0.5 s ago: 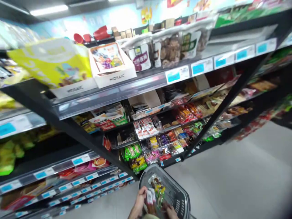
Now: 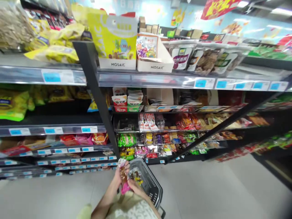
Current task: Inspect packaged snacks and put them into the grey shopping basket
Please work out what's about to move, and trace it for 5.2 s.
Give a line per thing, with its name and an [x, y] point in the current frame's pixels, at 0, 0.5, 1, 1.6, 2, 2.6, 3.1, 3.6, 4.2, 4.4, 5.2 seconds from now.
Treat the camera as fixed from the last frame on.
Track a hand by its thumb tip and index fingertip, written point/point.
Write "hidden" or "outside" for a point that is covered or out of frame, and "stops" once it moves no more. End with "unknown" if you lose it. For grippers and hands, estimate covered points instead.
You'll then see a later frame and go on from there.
pink and white clear snack packet: [124, 176] [131, 177] [136, 168] [133, 170] [133, 168] [139, 172] [140, 171] [140, 170] [142, 168] [144, 169] [141, 168]
pink and white clear snack packet: [125, 178] [132, 179] [141, 172] [152, 168] [152, 178] [150, 183] [151, 183] [151, 181] [153, 181] [153, 181] [150, 183]
left hand: [127, 160]/[126, 165] [130, 162]/[134, 167] [138, 170]/[137, 165] [135, 165]/[133, 163] [135, 168]/[133, 159] [142, 182]/[138, 159] [143, 181]/[135, 156] [143, 180]/[138, 157] [145, 177]/[140, 155] [143, 177]/[140, 158] [142, 172]/[141, 167]

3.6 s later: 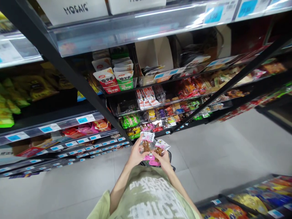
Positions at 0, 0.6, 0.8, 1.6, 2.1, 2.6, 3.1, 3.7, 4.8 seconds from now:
left hand: [151, 153]/[142, 135] [152, 150]/[144, 133] [151, 150]/[145, 135] [149, 146]/[147, 142] [151, 147]/[150, 143] stops

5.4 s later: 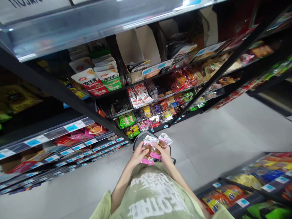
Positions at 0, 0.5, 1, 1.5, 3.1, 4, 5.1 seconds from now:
pink and white clear snack packet: [149, 150] [149, 147] [148, 145] [147, 146] [146, 144] [133, 146] hidden
left hand: [150, 149]/[148, 141] [149, 148]/[146, 136] [148, 146]/[142, 134] [148, 147]/[140, 135] [145, 144]/[141, 134] [136, 143]/[137, 144] unknown

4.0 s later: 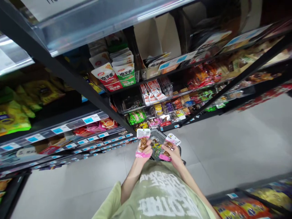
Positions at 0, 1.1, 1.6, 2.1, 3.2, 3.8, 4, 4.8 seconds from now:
pink and white clear snack packet: [169, 147] hidden [190, 156] [172, 146] [163, 145] stops

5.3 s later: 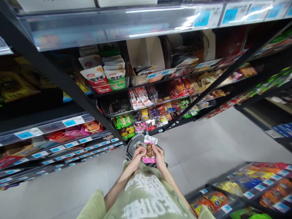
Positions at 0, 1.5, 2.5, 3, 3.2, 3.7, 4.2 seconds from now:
pink and white clear snack packet: [150, 150] [150, 150] [150, 151] [148, 150] [145, 151] [138, 154] [139, 153]
left hand: [147, 150]/[145, 152] [148, 150]/[146, 152] [147, 151]/[146, 152] [145, 149]/[144, 151] [143, 149]/[143, 150] [145, 156]/[142, 160] [145, 155]/[142, 160]
right hand: [152, 146]/[149, 146] [153, 146]/[150, 145] [152, 146]/[149, 146] [150, 147]/[148, 147] [149, 151]/[147, 149] [144, 154]/[148, 152] [145, 154]/[148, 152]

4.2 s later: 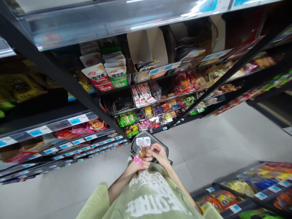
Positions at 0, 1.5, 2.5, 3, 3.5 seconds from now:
pink and white clear snack packet: [142, 150] [150, 141] [148, 141] [147, 126] hidden
left hand: [148, 152]/[146, 157] [148, 145]/[147, 144] [149, 145]/[146, 143] [148, 124]/[148, 125] [150, 151]/[149, 152]
right hand: [148, 151]/[151, 149] [151, 145]/[150, 141] [162, 146]/[160, 145] unknown

